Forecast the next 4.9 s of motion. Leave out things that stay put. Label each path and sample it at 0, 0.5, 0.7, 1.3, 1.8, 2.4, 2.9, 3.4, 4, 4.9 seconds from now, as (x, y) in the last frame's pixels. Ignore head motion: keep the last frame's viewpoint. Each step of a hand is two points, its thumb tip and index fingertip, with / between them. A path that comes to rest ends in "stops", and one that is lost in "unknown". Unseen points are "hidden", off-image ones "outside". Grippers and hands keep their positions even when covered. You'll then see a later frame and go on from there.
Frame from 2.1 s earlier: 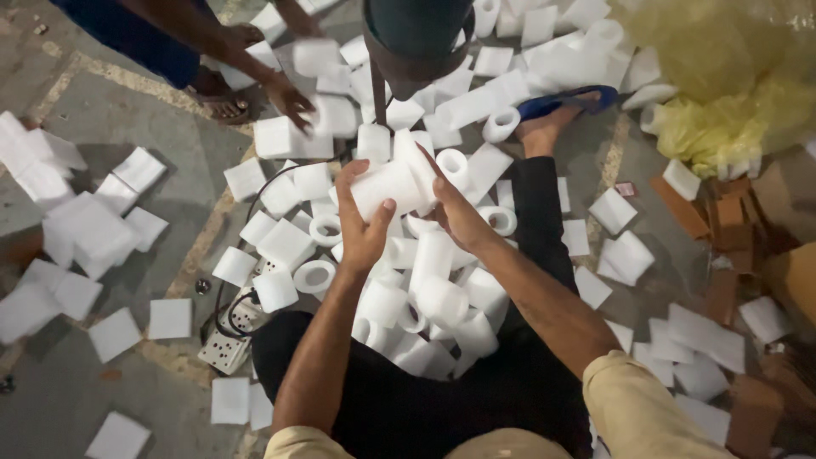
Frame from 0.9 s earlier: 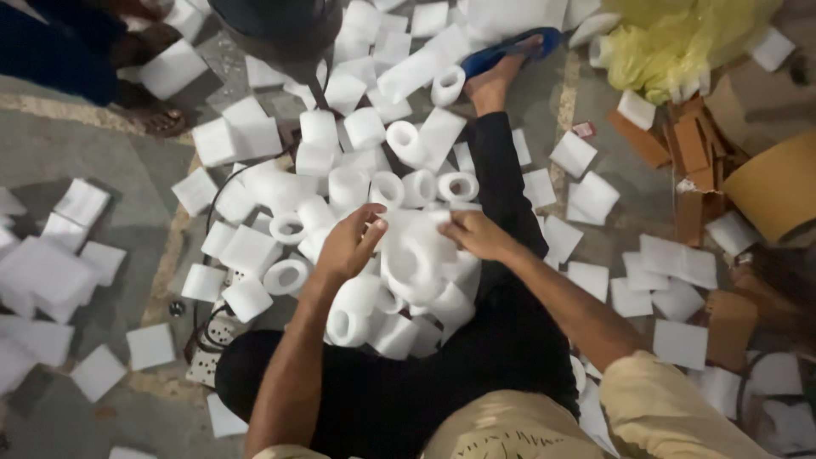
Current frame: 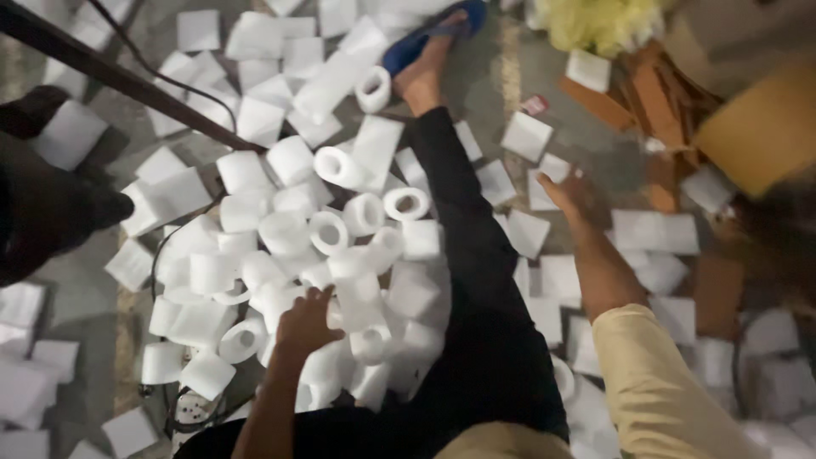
white foam tube: (357, 303) (315, 293) (293, 249) (174, 300) (63, 278) (124, 295) (218, 287) (187, 294) (95, 266) (371, 334)
white foam square: (551, 179) (514, 171) (421, 222) (220, 266) (186, 214) (188, 247) (256, 254) (228, 267) (160, 243) (387, 300)
left hand: (344, 339)/(329, 289) (311, 285)/(282, 264) (280, 265)/(253, 232) (183, 305)/(131, 283) (34, 278)/(2, 263) (145, 295)/(70, 285) (175, 315)/(160, 260) (169, 340)/(110, 302) (57, 293)/(28, 271) (271, 306)/(266, 285)
right hand: (536, 175)/(576, 157) (511, 191)/(540, 153) (415, 236)/(412, 180) (206, 307)/(198, 239) (175, 206)/(178, 215) (194, 297)/(182, 249) (245, 312)/(237, 250) (234, 290)/(232, 239) (146, 224)/(138, 230) (373, 298)/(393, 287)

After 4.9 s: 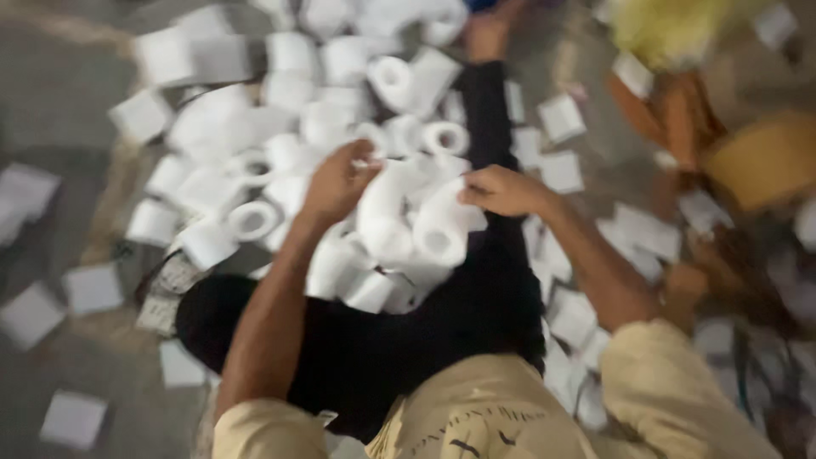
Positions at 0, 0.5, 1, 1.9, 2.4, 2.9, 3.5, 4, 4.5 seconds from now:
white foam tube: hidden hidden hidden (402, 139) hidden hidden (368, 134) (315, 88) (311, 65)
white foam square: hidden hidden hidden (445, 103) hidden hidden (405, 115) (365, 68) (359, 55)
left hand: (378, 168)/(369, 150) (409, 253)/(409, 210) (431, 238)/(441, 182) (411, 148)/(373, 85) (403, 164)/(379, 108) (372, 177)/(339, 127) (374, 140)/(338, 100) (293, 71)/(277, 61) (300, 39)/(265, 31)
right hand: (463, 194)/(475, 193) (561, 187)/(580, 170) (522, 174)/(532, 148) (450, 128)/(442, 101) (398, 148)/(393, 117) unknown

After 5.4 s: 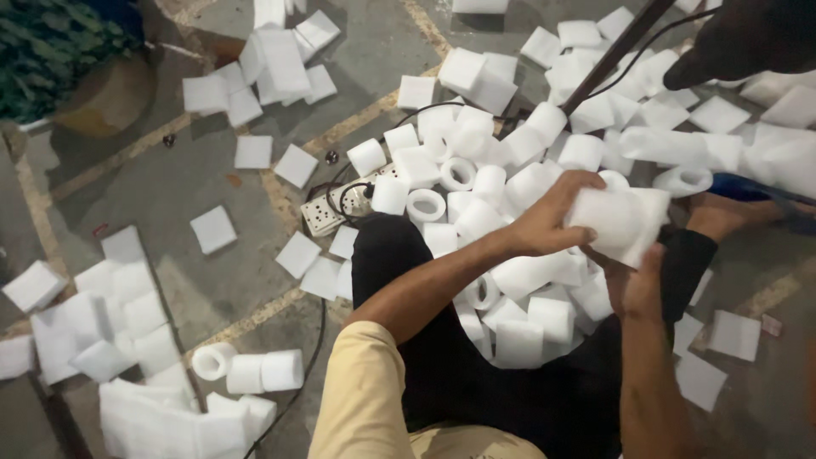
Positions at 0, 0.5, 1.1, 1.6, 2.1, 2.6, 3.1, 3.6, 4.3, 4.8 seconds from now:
white foam tube: (604, 219) (581, 173) (598, 156) (602, 260) (545, 342) hidden hidden hidden hidden hidden
white foam square: (645, 227) (630, 177) (634, 158) (623, 257) (544, 310) hidden hidden hidden hidden hidden
white foam tube: hidden hidden hidden hidden hidden hidden hidden (556, 336) (603, 277) (584, 236)
white foam square: hidden hidden hidden hidden hidden hidden hidden (707, 397) (627, 305) (623, 250)
left hand: (591, 233)/(597, 181) (583, 176)/(578, 141) (601, 166)/(591, 126) (585, 283)/(618, 246) (539, 236)/(545, 198) (563, 334)/(591, 299) (502, 391)/(537, 381) (556, 342)/(576, 312) (588, 315)/(596, 222) (581, 267)/(581, 182)
right hand: (655, 245)/(618, 214) (646, 189)/(611, 172) (647, 175)/(628, 156) (641, 248)/(608, 234) (567, 307)/(562, 307) (765, 300)/(756, 295) (626, 428)/(635, 441) (694, 419)/(724, 421) (617, 323)/(607, 293) (608, 271)/(640, 230)

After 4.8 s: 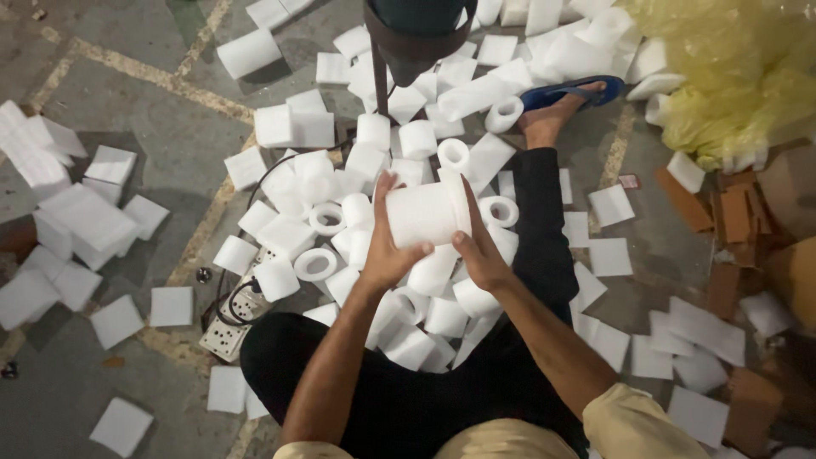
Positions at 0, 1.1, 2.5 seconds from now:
white foam tube: (420, 215) (361, 128) (363, 151)
white foam square: (456, 207) (402, 126) (410, 143)
left hand: (432, 242)/(389, 173) (375, 128)/(331, 105) (363, 157)/(331, 131)
right hand: (454, 232)/(461, 181) (416, 114)/(395, 124) (432, 129)/(405, 133)

